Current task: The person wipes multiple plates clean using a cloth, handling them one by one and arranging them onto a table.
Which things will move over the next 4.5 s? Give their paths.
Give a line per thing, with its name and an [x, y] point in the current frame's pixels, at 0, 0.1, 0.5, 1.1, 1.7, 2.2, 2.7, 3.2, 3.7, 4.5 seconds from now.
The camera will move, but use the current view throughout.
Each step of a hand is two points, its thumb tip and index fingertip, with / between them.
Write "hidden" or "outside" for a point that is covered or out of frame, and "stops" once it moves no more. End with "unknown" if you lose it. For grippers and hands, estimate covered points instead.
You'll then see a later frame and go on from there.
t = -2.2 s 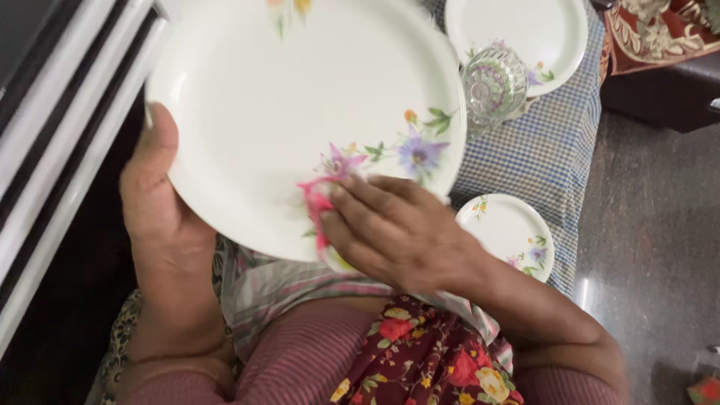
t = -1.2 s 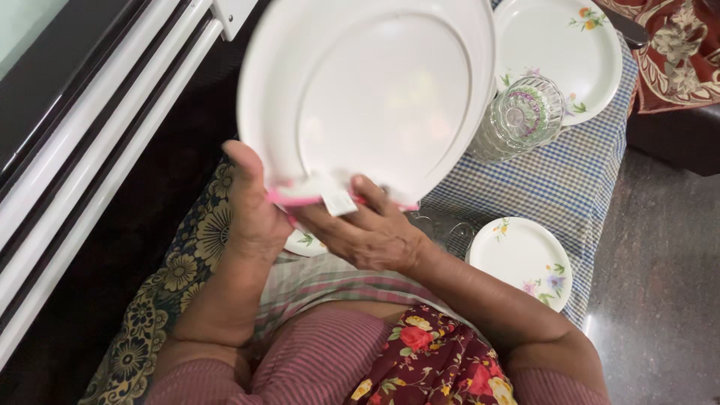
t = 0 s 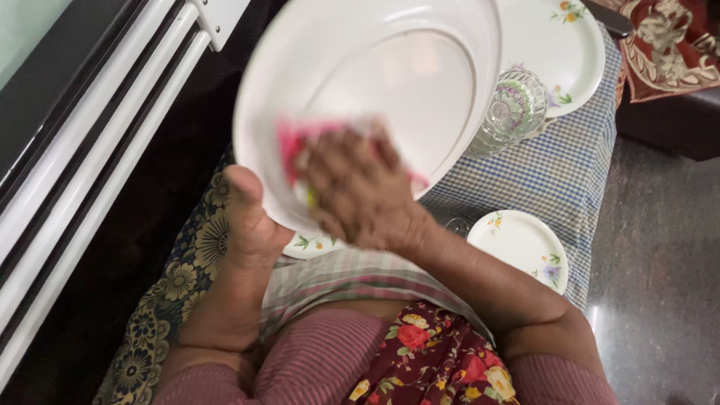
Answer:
colorful floral cloth: [321, 152] [345, 176] [531, 51] [652, 108] [560, 135] [551, 160] [590, 139] [657, 127] [611, 53] [374, 98]
large white floral plate: [369, 101] [343, 100] [420, 128] [676, 22] [602, 32] [563, 45] [615, 78] stops
large white floral plate: [312, 243] [312, 243] [312, 243] [312, 243] [312, 243] [314, 186] [314, 180] [332, 171] outside [508, 35]
left hand: [230, 179]/[289, 123] [211, 181]/[274, 122] [333, 248]/[359, 180] [412, 82]/[481, 69] [242, 205]/[206, 176] [232, 207]/[216, 202] [225, 194]/[214, 197] [228, 187]/[223, 180] [256, 137]/[235, 79] [335, 84]/[361, 70]
right hand: [321, 197]/[320, 145] [337, 202]/[336, 155] [465, 110]/[533, 47] outside [600, 89]/[602, 78] [577, 109]/[599, 117] [625, 114]/[623, 118] [678, 117]/[691, 113] [671, 58]/[677, 17] [374, 167]/[378, 114]

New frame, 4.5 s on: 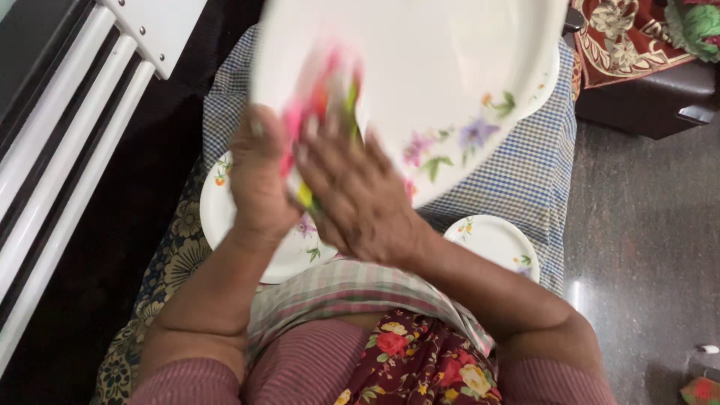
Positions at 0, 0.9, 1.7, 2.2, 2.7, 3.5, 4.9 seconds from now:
colorful floral cloth: [321, 124] [473, 185] [469, 60] [436, 81] [393, 129] [512, 107] hidden
large white floral plate: [405, 73] [378, 139] [412, 72] [444, 95] [395, 124] [454, 202] [590, 159]
left hand: [266, 123]/[297, 103] [161, 119]/[197, 38] [275, 39]/[351, 13] [309, 71]/[370, 48] [265, 133]/[330, 104] [332, 206]/[348, 190] [480, 145]/[523, 146]
right hand: [330, 191]/[327, 139] [473, 203]/[489, 185] [432, 90]/[452, 57] [413, 120]/[428, 68] [379, 160]/[392, 112] [507, 106]/[534, 62] unknown

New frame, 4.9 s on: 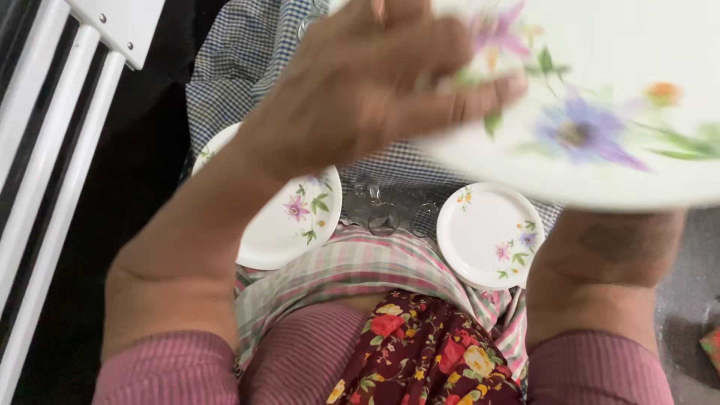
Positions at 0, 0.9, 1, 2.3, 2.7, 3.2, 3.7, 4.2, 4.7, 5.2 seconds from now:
colorful floral cloth: hidden [576, 51] [573, 55] [561, 83] [626, 51] [333, 184] [361, 123] [387, 165] [385, 190] outside
large white floral plate: [551, 79] outside outside outside stops
large white floral plate: [276, 202] [276, 202] [276, 202] [229, 182] [219, 102] [342, 76] [445, 39] [441, 62] [426, 71] [508, 158]

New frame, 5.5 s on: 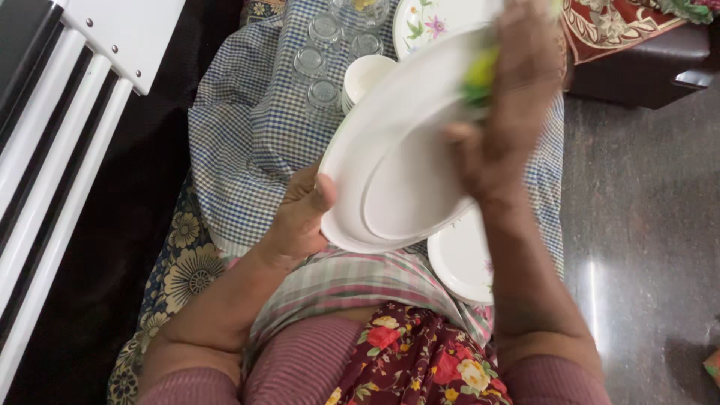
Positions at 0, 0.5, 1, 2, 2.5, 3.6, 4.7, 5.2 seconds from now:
colorful floral cloth: [486, 73] [412, 194] [391, 108] [547, 64] [608, 46] [517, 92] [533, 269] [524, 256]
large white floral plate: [422, 137] [384, 113] [408, 138] [595, 56] outside [468, 9] [463, 54] [463, 54]
left hand: [324, 180]/[364, 160] [254, 158]/[310, 122] [299, 184]/[337, 178] [535, 118]/[621, 114] unknown
right hand: [456, 118]/[497, 29] [378, 220]/[376, 199] [367, 170]/[365, 129] [648, 41]/outside [621, 1]/outside [533, 46]/[547, 49] [521, 239]/[535, 236] [521, 245]/[535, 237]

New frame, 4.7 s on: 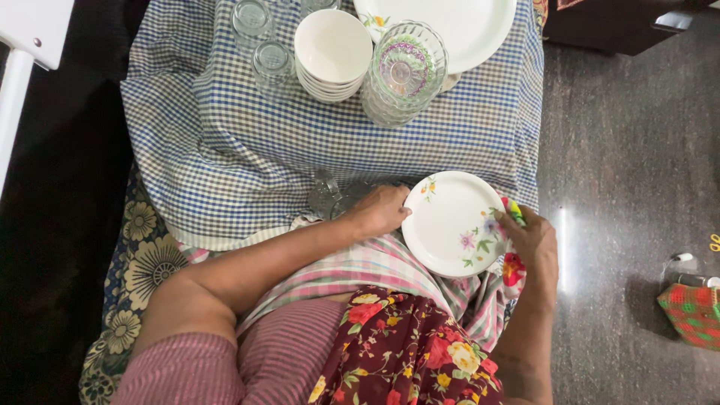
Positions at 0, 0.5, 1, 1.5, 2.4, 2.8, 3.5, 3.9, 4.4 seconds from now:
colorful floral cloth: [512, 242] [503, 229] [499, 229] [530, 172] [379, 198] [386, 188] [443, 192] [384, 205] [562, 240]
small white floral plate: [454, 224] [455, 226] [456, 226] [449, 207] [418, 180] [422, 192] [415, 176] [429, 173] [462, 233]
left hand: [412, 211]/[404, 202] [416, 228]/[414, 211] [421, 219]/[415, 203] [412, 171]/[431, 168] [361, 156]/[387, 147] [369, 170]/[397, 157] [355, 164]/[383, 147] [364, 160]/[391, 143] [377, 226]/[412, 198]
right hand: [501, 213]/[514, 208] [501, 218]/[515, 210] [496, 218]/[505, 208] [552, 183]/[577, 170] [388, 246]/[381, 222] [388, 232]/[383, 221] [429, 218]/[429, 218] [383, 238]/[381, 224] [519, 253]/[527, 235]

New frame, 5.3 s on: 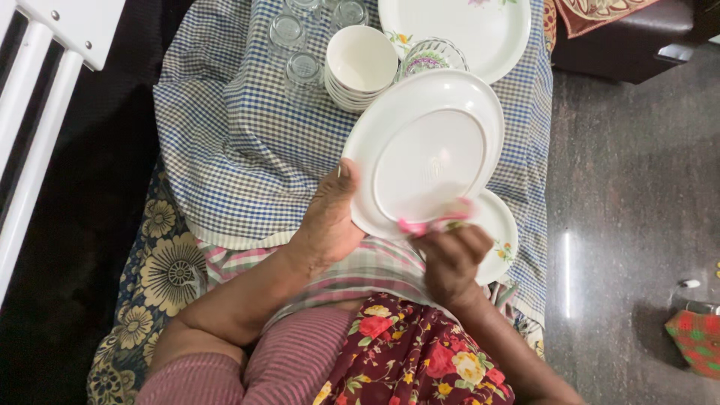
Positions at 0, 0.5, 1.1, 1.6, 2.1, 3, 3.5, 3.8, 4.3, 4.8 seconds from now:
colorful floral cloth: [439, 219] [462, 132] [418, 202] [406, 214] [557, 265] [498, 53] [520, 19] [546, 121] [514, 231] [511, 234]
small white floral plate: [423, 154] [433, 191] [434, 169] [433, 164] [472, 215] outside [449, 15] stops
small white floral plate: [481, 236] [481, 236] [481, 236] [481, 236] [481, 236] [481, 236] [481, 236] [481, 236] [465, 222] [469, 223]
left hand: [343, 168]/[389, 148] [380, 200]/[408, 191] [362, 189]/[391, 192] [374, 199]/[399, 201] [447, 269]/[483, 262] [409, 235]/[439, 218] [414, 226]/[423, 200] [418, 219]/[417, 195] [422, 229]/[422, 217] [429, 219]/[432, 205]
right hand: [414, 240]/[415, 237] [427, 178]/[430, 168] [404, 228]/[406, 224] [410, 226]/[416, 224] [550, 209]/[527, 209] [509, 13]/[520, 16] outside/[547, 4] [567, 105]/[560, 107] [507, 233]/[517, 225] [502, 235]/[509, 229]

